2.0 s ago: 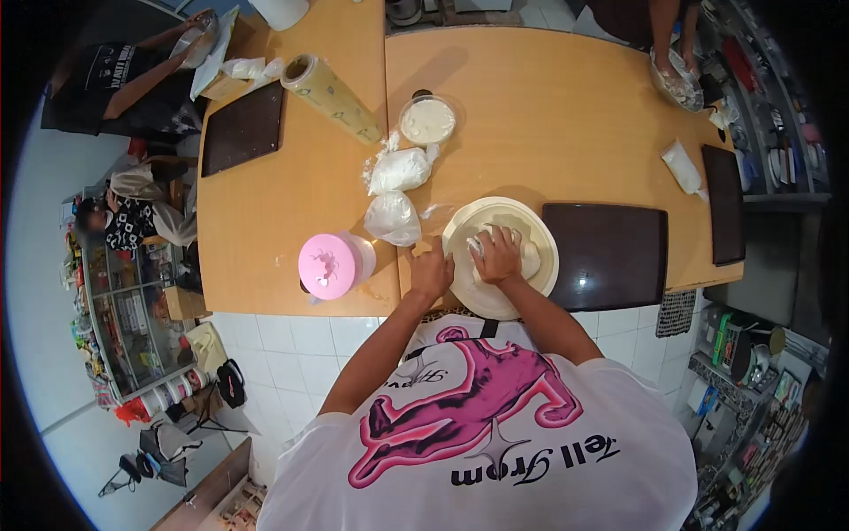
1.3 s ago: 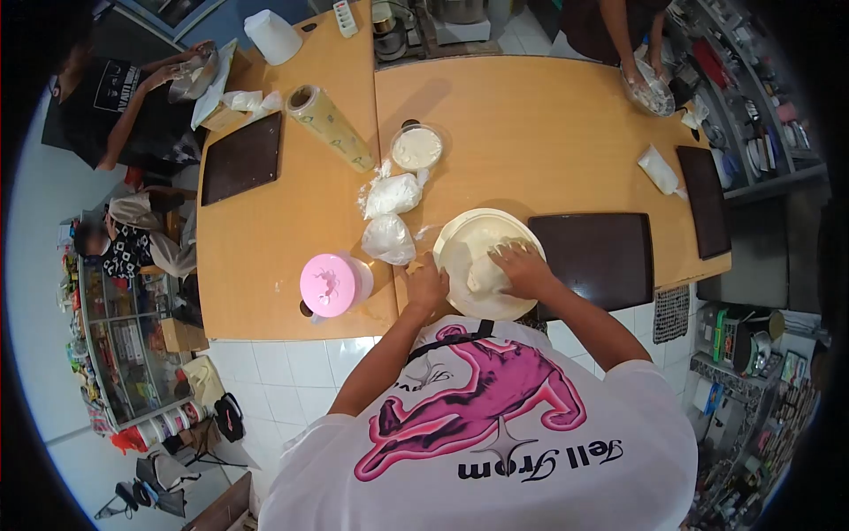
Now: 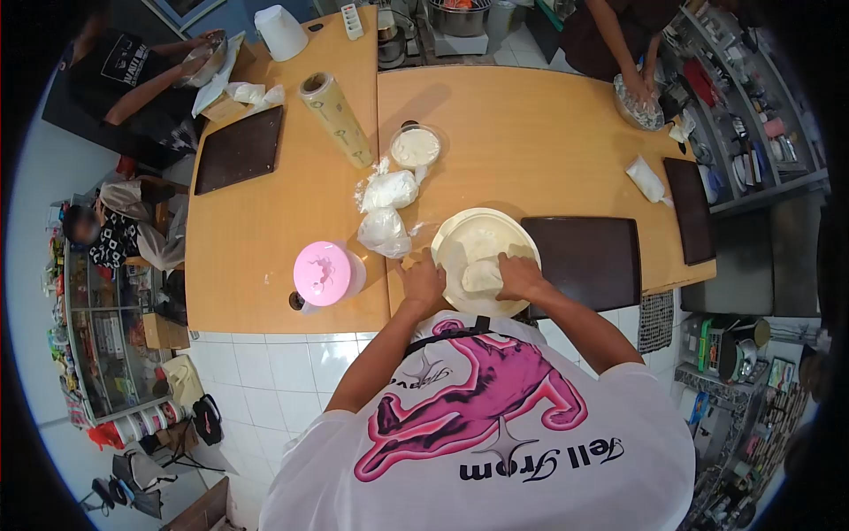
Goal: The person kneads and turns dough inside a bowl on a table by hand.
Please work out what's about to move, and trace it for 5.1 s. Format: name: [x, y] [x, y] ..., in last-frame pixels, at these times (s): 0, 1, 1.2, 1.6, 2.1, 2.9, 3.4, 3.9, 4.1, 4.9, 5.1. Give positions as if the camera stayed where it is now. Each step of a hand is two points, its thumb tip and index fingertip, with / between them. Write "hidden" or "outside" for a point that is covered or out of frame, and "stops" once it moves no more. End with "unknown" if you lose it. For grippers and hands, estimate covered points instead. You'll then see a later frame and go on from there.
pale dough lump: [483, 277] [484, 267] [485, 265] [479, 253] [479, 250] [487, 257] [478, 249] [485, 253] [491, 258] [479, 260] [486, 261]
right hand: [502, 298]/[504, 263] [477, 264]/[489, 245] [469, 278]/[472, 261] [459, 260]/[463, 248] [471, 229]/[474, 224] [474, 257]/[477, 247] [471, 238]/[476, 233] [482, 261]/[484, 243] [479, 262]/[484, 250] [480, 229]/[469, 240] [486, 244]/[478, 238]

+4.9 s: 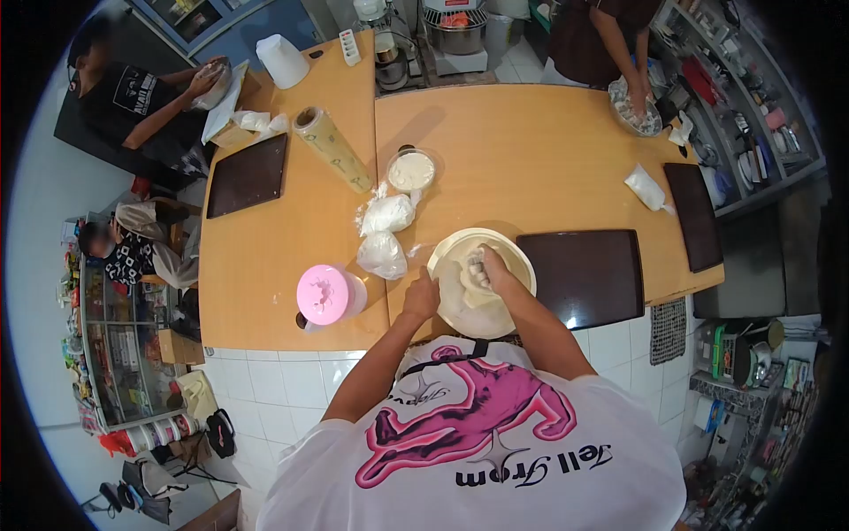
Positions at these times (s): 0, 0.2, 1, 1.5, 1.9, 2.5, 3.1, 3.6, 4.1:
right hand: [476, 249]/[467, 260] [477, 264]/[471, 258] [463, 303]/[472, 262] [469, 285]/[476, 248] [474, 300]/[477, 263] [485, 307]/[482, 271] [488, 280]/[491, 262] [468, 295]/[466, 264] [458, 297]/[465, 256]

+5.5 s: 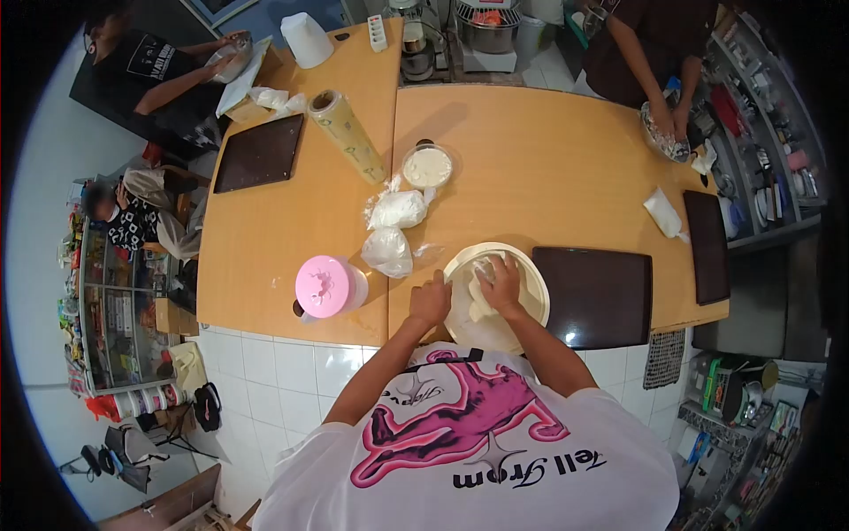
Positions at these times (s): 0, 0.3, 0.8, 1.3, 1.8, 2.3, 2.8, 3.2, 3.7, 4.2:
right hand: [481, 269]/[490, 257] [482, 285]/[498, 259] [475, 308]/[482, 275] [485, 315]/[492, 291] [479, 285]/[487, 274] [498, 261]/[496, 263] [472, 270]/[482, 268] [468, 273]/[472, 267] [487, 294]/[486, 268] [497, 318]/[487, 292]

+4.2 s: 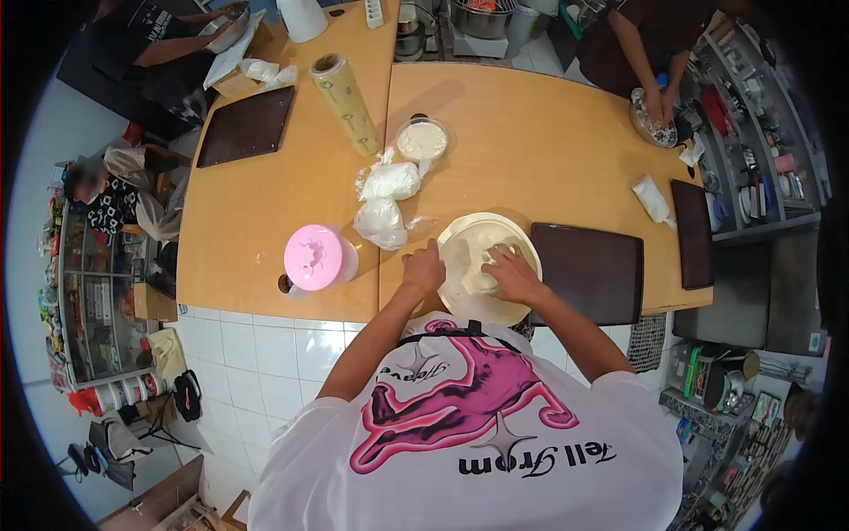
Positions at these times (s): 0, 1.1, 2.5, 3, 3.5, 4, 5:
right hand: [492, 291]/[483, 265] [482, 260]/[492, 252] [463, 275]/[465, 254] [476, 269]/[483, 247] [475, 274]/[485, 263] [470, 256]/[477, 247] [478, 299]/[486, 268]

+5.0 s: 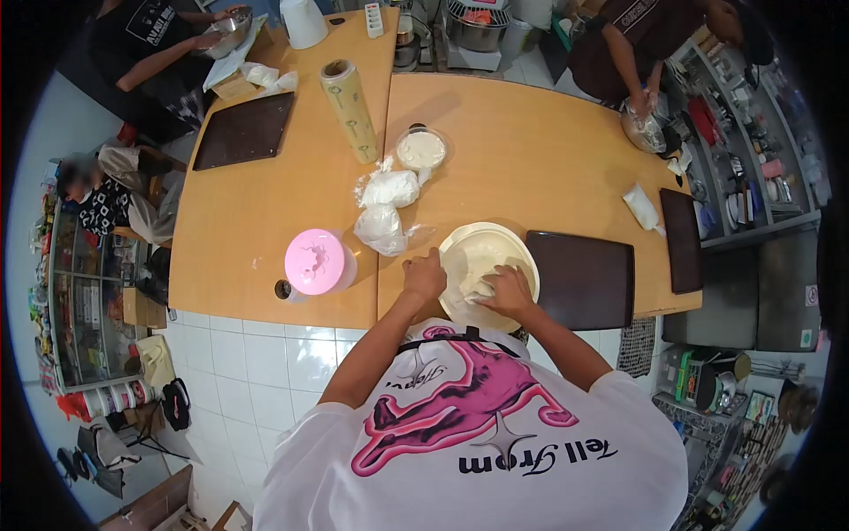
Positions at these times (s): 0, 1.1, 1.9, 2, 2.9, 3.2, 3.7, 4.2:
pale dough lump: [488, 287] [507, 253] [491, 270] [491, 272] [481, 274] [484, 270] stops
right hand: [477, 305]/[484, 274] [537, 238]/[510, 231] [511, 242]/[489, 240] [507, 244]/[492, 243] [487, 252]/[492, 248] [464, 270]/[472, 265] [464, 252]/[471, 251] [489, 263]/[486, 242]

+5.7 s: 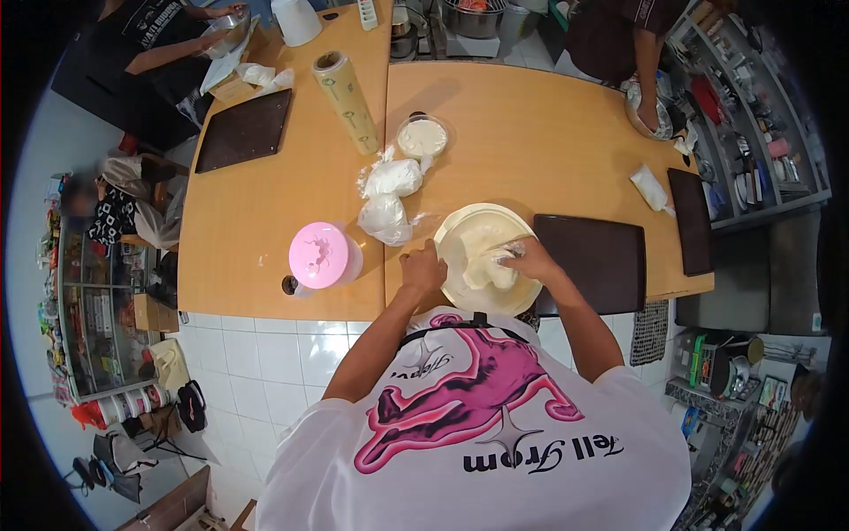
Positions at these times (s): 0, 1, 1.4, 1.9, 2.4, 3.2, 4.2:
pale dough lump: [499, 268] [486, 269] [485, 290] [476, 263] [472, 278] [475, 255] [490, 273]
right hand: [501, 264]/[499, 254] [487, 271]/[482, 248] [491, 302]/[477, 281] [473, 264]/[473, 245] [472, 290]/[462, 270] [471, 244]/[479, 224] [489, 280]/[483, 265]

